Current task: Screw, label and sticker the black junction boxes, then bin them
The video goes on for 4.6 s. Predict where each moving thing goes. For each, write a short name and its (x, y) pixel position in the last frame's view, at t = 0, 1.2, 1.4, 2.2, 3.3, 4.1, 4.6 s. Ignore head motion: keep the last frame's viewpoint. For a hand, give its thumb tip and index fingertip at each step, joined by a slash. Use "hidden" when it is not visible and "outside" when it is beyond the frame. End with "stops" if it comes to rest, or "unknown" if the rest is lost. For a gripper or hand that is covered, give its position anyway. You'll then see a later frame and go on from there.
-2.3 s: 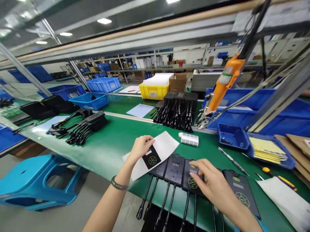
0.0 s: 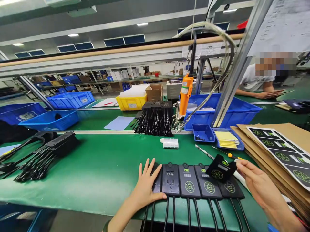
black and green faceplate sticker: (221, 169) (172, 181) (172, 181) (172, 180) (173, 182) (171, 180) (171, 180)
left hand: (167, 198)/(162, 165) (168, 222)/(161, 195) (168, 223)/(161, 195) (169, 222)/(163, 193) (169, 222)/(163, 193) (161, 205)/(167, 196) (205, 187)/(211, 185)
right hand: (233, 164)/(233, 164) (173, 164)/(176, 166) (174, 164)/(176, 166) (173, 164)/(176, 166) (173, 166)/(175, 168) outside/(161, 189) (309, 185)/(301, 179)

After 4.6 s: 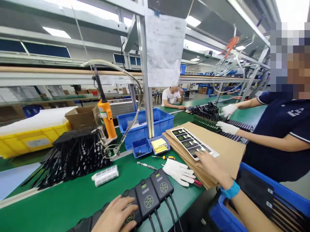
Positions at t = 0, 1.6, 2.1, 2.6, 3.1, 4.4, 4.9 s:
black and green faceplate sticker: (200, 152) (239, 137) (142, 231) outside outside stops
right hand: (197, 159)/(194, 157) (249, 147)/(246, 148) outside outside (70, 229)/(82, 227) (74, 231)/(84, 229) (77, 230)/(86, 229)

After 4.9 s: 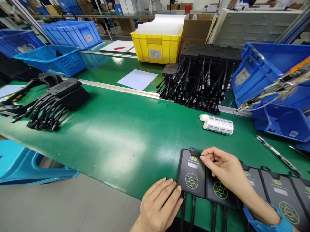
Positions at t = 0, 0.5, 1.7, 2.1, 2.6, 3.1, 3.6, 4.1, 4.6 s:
black junction box with cables: (220, 184) (220, 184) (220, 184) (220, 184) (220, 184) (220, 184) (243, 179) (239, 177) (234, 176)
black junction box with cables: (252, 186) (252, 186) (252, 186) (252, 186) (252, 186) (266, 191) (258, 185) (269, 190) (283, 196)
black junction box with cables: (283, 200) (283, 200) (283, 200) (283, 200) (308, 211) (307, 216) (296, 203) outside outside
black junction box with cables: (305, 197) (305, 197) (305, 197) (305, 197) outside (307, 211) (298, 200) outside outside
left hand: (179, 195)/(183, 189) (176, 192)/(181, 190) outside/(279, 217) outside outside outside (247, 203)/(306, 176) unknown
right hand: (200, 156)/(201, 159) (189, 179)/(191, 148) outside outside/(295, 229) outside outside (274, 220)/(295, 184) unknown

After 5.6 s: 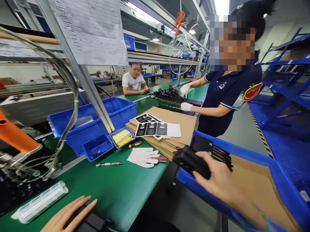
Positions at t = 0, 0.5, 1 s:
black junction box with cables: (189, 166) (198, 163) (201, 159)
black junction box with cables: (192, 162) (199, 159) (202, 154)
black junction box with cables: (195, 157) (200, 155) (203, 151)
right hand: (194, 170)/(190, 158) (204, 163)/(199, 162) (225, 205)/(185, 165)

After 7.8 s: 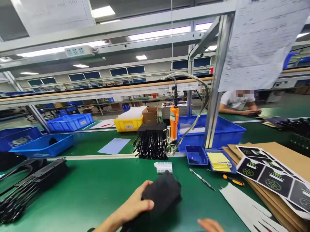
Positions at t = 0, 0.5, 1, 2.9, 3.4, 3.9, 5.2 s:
stack of black junction boxes with cables: (162, 192) (180, 220) (184, 227) (188, 217) (192, 223) (186, 208) (167, 212)
left hand: (152, 206)/(155, 187) outside/(164, 193) outside/(169, 202) (168, 211)/(193, 215) (181, 211)/(194, 215) (175, 202)/(187, 211) (124, 202)/(125, 187)

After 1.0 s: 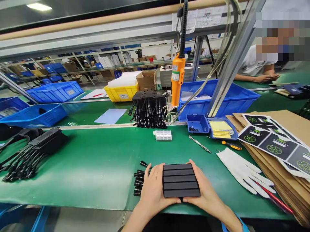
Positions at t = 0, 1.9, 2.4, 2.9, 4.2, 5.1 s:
stack of black junction boxes with cables: (180, 180) (186, 177) (189, 181) (183, 169) (165, 170) (174, 172)
left hand: (181, 200)/(168, 165) (167, 177)/(193, 178) (181, 175)/(193, 178) (173, 166)/(185, 172) (124, 165)/(125, 153) (153, 196)/(154, 159)
right hand: (183, 196)/(191, 161) (203, 200)/(200, 170) (202, 169)/(188, 170) unknown

